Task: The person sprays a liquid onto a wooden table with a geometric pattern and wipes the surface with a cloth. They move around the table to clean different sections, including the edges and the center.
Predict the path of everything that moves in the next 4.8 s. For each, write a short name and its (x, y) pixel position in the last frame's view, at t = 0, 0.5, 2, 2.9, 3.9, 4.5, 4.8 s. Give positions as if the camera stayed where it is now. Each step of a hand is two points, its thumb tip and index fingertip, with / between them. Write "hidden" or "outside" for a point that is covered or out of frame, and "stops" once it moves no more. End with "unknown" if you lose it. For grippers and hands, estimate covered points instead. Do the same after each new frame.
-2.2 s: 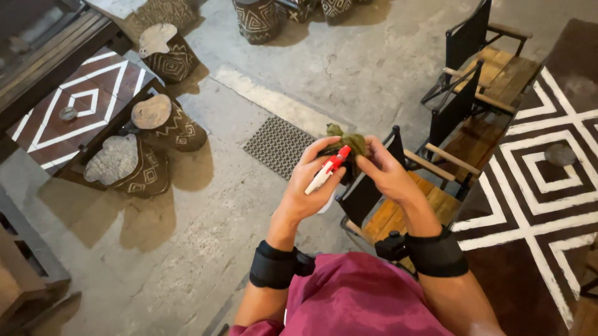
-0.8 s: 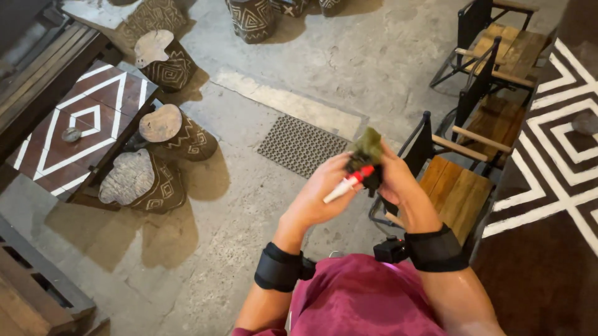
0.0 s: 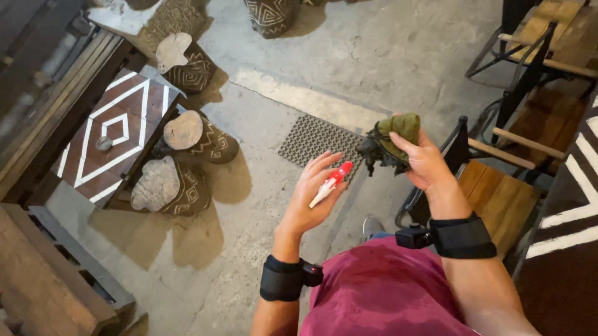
white spray bottle with red nozzle: (331, 185) (322, 186) outside (371, 126) outside outside outside
olive green cloth: (390, 142) (390, 157) outside (489, 153) (484, 27) outside outside
left hand: (344, 188)/(343, 173) (335, 184)/(334, 174) outside (390, 124)/(387, 116) outside outside outside
right hand: (394, 134)/(392, 116) (395, 152)/(399, 129) outside (493, 151)/(502, 136) (488, 20)/(495, 13) outside outside

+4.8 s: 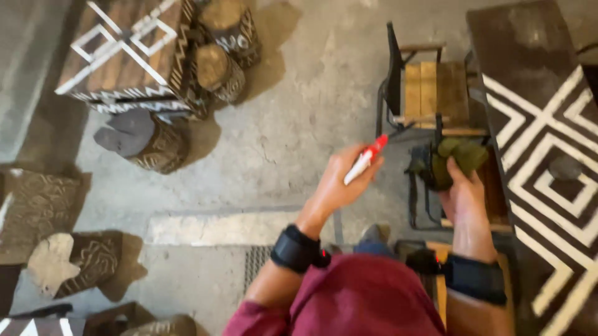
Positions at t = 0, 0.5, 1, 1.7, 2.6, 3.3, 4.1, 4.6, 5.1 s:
white spray bottle with red nozzle: (365, 161) (422, 109) (451, 70) (546, 89) outside outside (582, 213) (581, 192) (579, 186)
olive green cloth: (448, 161) (481, 122) (491, 105) (547, 144) (593, 215) (584, 272) (580, 270) (580, 205) hidden
left hand: (381, 164)/(373, 159) (439, 112)/(434, 105) (465, 73)/(463, 63) (558, 97)/(559, 90) outside outside (586, 219)/(577, 212) (588, 200)/(582, 196) (585, 194)/(580, 191)
right hand: (451, 163)/(454, 153) (484, 121)/(483, 113) (496, 102)/(499, 98) (549, 145)/(561, 141) (596, 214)/(596, 217) (584, 271)/(591, 281) (567, 260)/(594, 281) (560, 203)/(591, 201) unknown

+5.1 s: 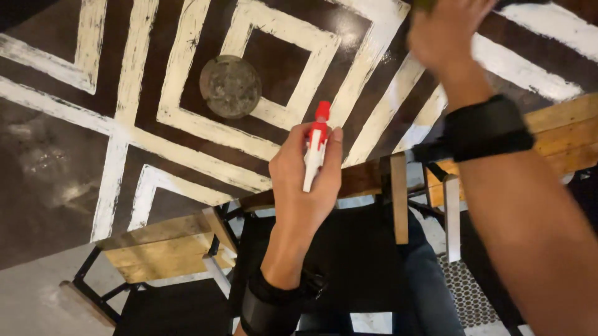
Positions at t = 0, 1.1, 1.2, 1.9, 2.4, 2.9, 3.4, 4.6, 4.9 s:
white spray bottle with red nozzle: (317, 146) (406, 169) (408, 177) (411, 194) (375, 206) outside outside (179, 197) (196, 165)
olive green cloth: hidden (416, 93) (423, 91) (472, 92) (378, 131) (430, 202) (369, 274) (297, 109) (341, 84)
round gray ashtray: (230, 87) (230, 87) (230, 87) (230, 87) (230, 87) (230, 87) (230, 87) (272, 54) (331, 20)
left hand: (340, 133)/(327, 134) (429, 163)/(413, 154) (436, 170)/(421, 157) (427, 191)/(414, 185) (393, 200)/(381, 192) (333, 335)/(314, 313) outside (188, 188)/(180, 178) (206, 160)/(199, 153)

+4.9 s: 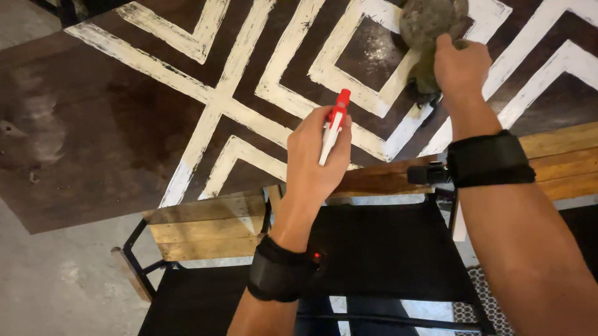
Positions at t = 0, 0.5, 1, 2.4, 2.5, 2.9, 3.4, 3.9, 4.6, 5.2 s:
white spray bottle with red nozzle: (335, 126) (326, 130) (336, 141) (288, 175) (288, 170) (322, 164) (310, 169) (326, 180) (258, 284) (191, 253)
olive green cloth: (426, 79) (423, 82) (468, 108) (372, 53) (333, 69) (385, 81) (352, 106) (442, 111) (354, 167) (308, 182)
left hand: (348, 121)/(339, 115) (335, 128)/(327, 123) (350, 144)/(333, 145) (300, 167)/(291, 164) (301, 165)/(292, 163) (336, 161)/(323, 158) (328, 167)/(315, 165) (343, 177)/(329, 174) (276, 281)/(264, 270) (200, 249)/(193, 238)
right hand: (443, 37)/(453, 44) (445, 42)/(448, 58) (458, 108)/(484, 96) (361, 76)/(383, 38) (329, 91)/(337, 48) (377, 105)/(386, 65) (346, 132)/(353, 91) (421, 139)/(434, 109) (365, 181)/(358, 151) (304, 185)/(308, 163)

